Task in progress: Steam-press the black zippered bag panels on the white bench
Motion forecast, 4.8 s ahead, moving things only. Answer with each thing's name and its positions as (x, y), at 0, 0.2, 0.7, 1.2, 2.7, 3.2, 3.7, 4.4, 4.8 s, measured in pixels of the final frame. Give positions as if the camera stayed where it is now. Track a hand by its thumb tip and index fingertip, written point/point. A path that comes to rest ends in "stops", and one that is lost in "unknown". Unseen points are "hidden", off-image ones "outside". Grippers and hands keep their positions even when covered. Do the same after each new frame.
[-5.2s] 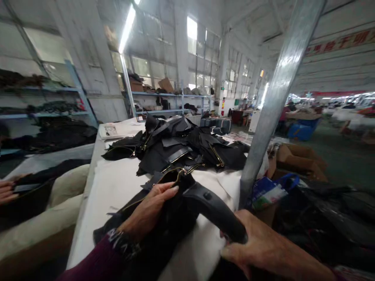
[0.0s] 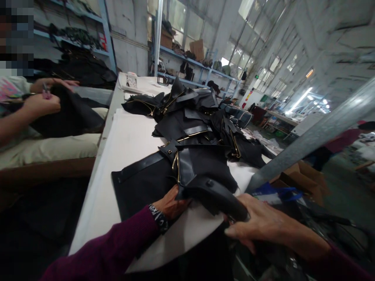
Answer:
black handheld steamer nozzle: (216, 195) (243, 180) (265, 225) (233, 226) (281, 247) (264, 225) (245, 201) (207, 157) (215, 164)
black bag panel with gold zipper: (200, 168) (196, 166) (197, 172) (201, 171) hidden (198, 181) (195, 180) (197, 188) (196, 187)
left hand: (193, 196)/(198, 196) (187, 180)/(189, 194) (174, 184)/(172, 190) (205, 196)/(201, 207) unknown
right hand: (227, 234)/(232, 230) (250, 214)/(259, 222) (276, 269)/(286, 278) (248, 273)/(255, 273) outside unknown

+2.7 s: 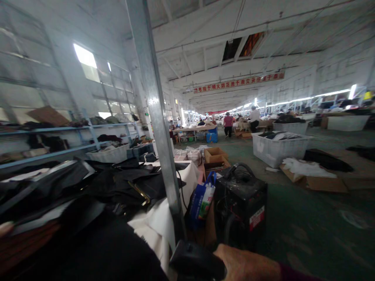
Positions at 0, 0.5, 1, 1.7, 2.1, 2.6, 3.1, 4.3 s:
black handheld steamer nozzle: (196, 261) (167, 272) outside outside outside (59, 279) outside outside

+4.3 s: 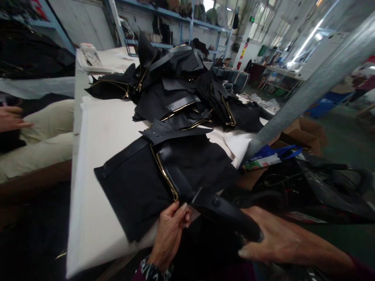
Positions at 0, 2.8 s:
black handheld steamer nozzle: (224, 212) (258, 175)
right hand: (242, 257)/(244, 245) (267, 204)/(266, 204)

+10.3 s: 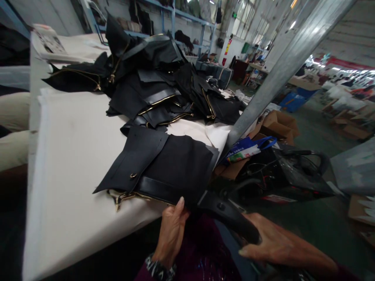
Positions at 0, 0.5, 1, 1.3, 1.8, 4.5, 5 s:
black handheld steamer nozzle: (227, 215) (231, 179) (220, 159) (199, 151) (184, 147) (141, 183) (133, 183)
black bag panel with gold zipper: (164, 170) (170, 175) (174, 177) (168, 176) (163, 171) (118, 153) (111, 152)
left hand: (186, 196)/(191, 198) (186, 210)/(184, 223) (143, 139)/(138, 140) (146, 144)/(139, 143) (151, 145)/(157, 140) (59, 147)/(63, 140) (54, 144)/(60, 136)
right hand: (241, 253)/(235, 230) (235, 203)/(236, 201) (224, 181)/(227, 183) (204, 172)/(208, 172) (188, 160)/(195, 159) (152, 215)/(158, 197) (142, 209)/(151, 192)

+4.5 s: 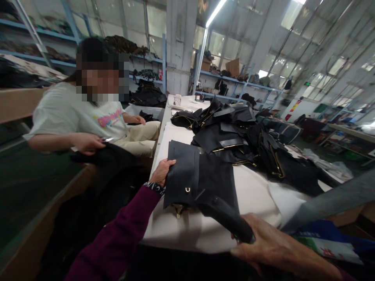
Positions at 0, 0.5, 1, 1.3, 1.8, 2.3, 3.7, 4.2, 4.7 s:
black handheld steamer nozzle: (224, 214) (216, 211) (228, 212) (233, 215) (223, 206) (242, 208) (255, 221) (257, 214) (259, 206)
black bag panel with gold zipper: (200, 178) (200, 177) (199, 180) (199, 183) (201, 180) (205, 186) (207, 188) (195, 175) (204, 201)
left hand: (178, 162)/(180, 158) (180, 161)/(182, 157) (178, 165)/(179, 163) (174, 173)/(175, 174) (187, 184)/(190, 184) (189, 185)/(191, 185) (165, 188)/(176, 186) (199, 149)/(198, 152) (211, 173)/(214, 170)
right hand: (235, 252)/(233, 236) (225, 240)/(226, 227) (239, 240)/(235, 225) (243, 241)/(241, 233) (235, 232)/(232, 216) (254, 233)/(251, 225) (269, 251)/(262, 246) unknown

